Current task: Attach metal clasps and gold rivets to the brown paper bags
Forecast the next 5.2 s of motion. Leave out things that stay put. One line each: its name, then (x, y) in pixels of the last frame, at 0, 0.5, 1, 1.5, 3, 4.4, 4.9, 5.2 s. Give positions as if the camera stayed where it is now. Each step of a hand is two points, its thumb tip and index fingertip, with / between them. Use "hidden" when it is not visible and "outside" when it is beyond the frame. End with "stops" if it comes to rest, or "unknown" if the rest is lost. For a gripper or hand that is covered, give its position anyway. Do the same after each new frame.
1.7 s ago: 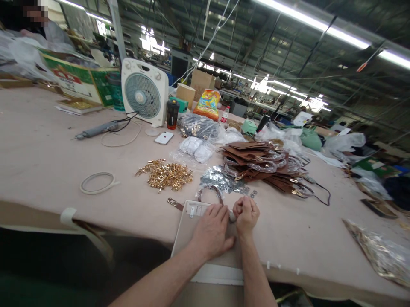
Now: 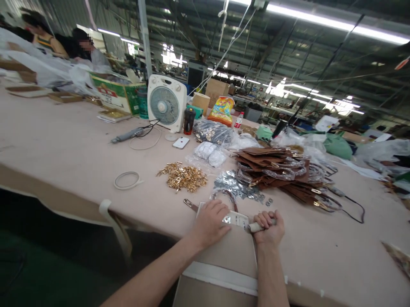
grey cylindrical pressing tool: (258, 227) (256, 226) (235, 211) (231, 211) (232, 216) (225, 211) (232, 206) (230, 211)
left hand: (231, 228)/(232, 214) (227, 223)/(230, 218) (228, 222)/(227, 217) (228, 222)/(227, 218) (223, 219)/(226, 214) stops
right hand: (276, 210)/(273, 219) (278, 211)/(275, 219) (248, 187)/(245, 198) (242, 187)/(241, 198) (250, 208)/(244, 219) (236, 188)/(236, 202) (241, 188)/(240, 202) (240, 189)/(239, 203)

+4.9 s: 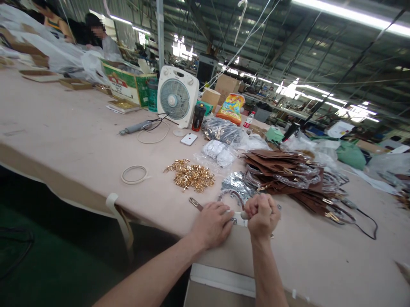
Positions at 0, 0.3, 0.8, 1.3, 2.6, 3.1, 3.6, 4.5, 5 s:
grey cylindrical pressing tool: (247, 214) (242, 218) (236, 214) (235, 209) (238, 215) (238, 215) (229, 217) (216, 207) (214, 210)
left hand: (233, 223)/(237, 216) (234, 223)/(237, 216) (233, 226)/(235, 215) (232, 224)/(234, 216) (237, 237)/(234, 217) (237, 237)/(234, 218) (235, 232)/(233, 211) (212, 223)/(211, 220) (213, 223)/(212, 220)
right hand: (257, 196)/(255, 211) (254, 196)/(252, 210) (244, 187)/(243, 200) (226, 202)/(228, 213) (247, 191)/(246, 205) (245, 195)/(245, 210) (235, 195)/(236, 208) (226, 180)/(225, 190) (218, 183)/(219, 194)

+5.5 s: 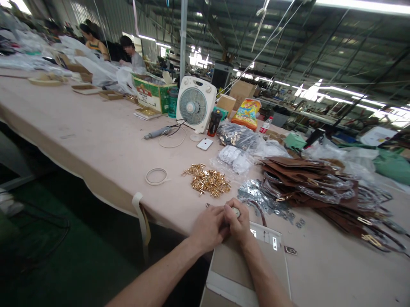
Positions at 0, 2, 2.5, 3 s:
grey cylindrical pressing tool: (235, 213) (231, 223) (276, 236) (338, 267)
left hand: (228, 229)/(232, 218) (238, 239)/(233, 221) (235, 233)/(234, 212) (236, 231)/(234, 210)
right hand: (226, 207)/(228, 216) (242, 201)/(241, 216) (294, 219)/(287, 231) (344, 241)/(342, 245)

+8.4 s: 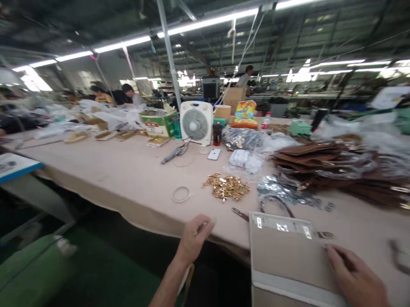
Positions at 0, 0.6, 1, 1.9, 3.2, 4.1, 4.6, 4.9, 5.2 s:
small white tape strip: (210, 222) (274, 242) (272, 244) (270, 243) (269, 241) (270, 241) (270, 239) (272, 240) (271, 236)
left hand: (214, 223)/(214, 228) (272, 243)/(269, 245) (270, 244)/(273, 245) (267, 241)/(271, 242) (272, 236)/(272, 243) (271, 236)/(272, 243) (272, 235)/(273, 241) (274, 237)/(274, 242) (273, 241)/(275, 231)

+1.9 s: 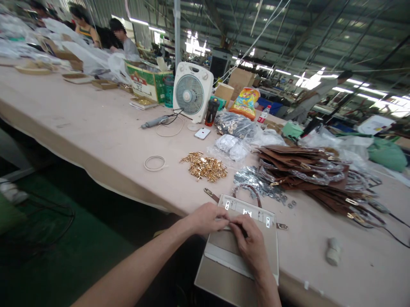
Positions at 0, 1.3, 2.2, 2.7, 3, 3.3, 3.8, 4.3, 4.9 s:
left hand: (226, 223)/(229, 225) (232, 219)/(230, 225) (232, 219)/(230, 225) (233, 218)/(231, 223) (234, 220)/(233, 225) (232, 224)/(236, 216) (225, 229)/(235, 201) (221, 230)/(235, 203) (226, 229)/(229, 227)
right hand: (234, 224)/(230, 225) (290, 222)/(283, 222) (274, 218)/(273, 224) (271, 220)/(269, 219) (267, 217)/(266, 209) (268, 214)/(267, 212) (262, 219)/(261, 211) (227, 225)/(223, 220) (231, 225)/(227, 228)

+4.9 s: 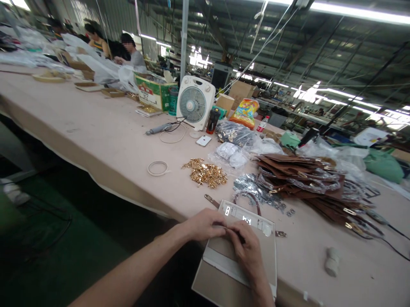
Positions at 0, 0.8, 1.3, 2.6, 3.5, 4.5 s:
small white tape strip: (226, 232) (224, 232) (226, 225) (227, 230) (226, 218) (225, 228)
left hand: (225, 234)/(228, 233) (227, 229)/(227, 232) (230, 220)/(227, 225) (229, 227)/(228, 231) (226, 216)/(227, 217) (223, 228)/(234, 214)
right hand: (230, 230)/(226, 233) (232, 231)/(229, 232) (260, 227)/(257, 224) (247, 215)/(245, 216) (251, 210)/(247, 208) (229, 226)/(225, 223)

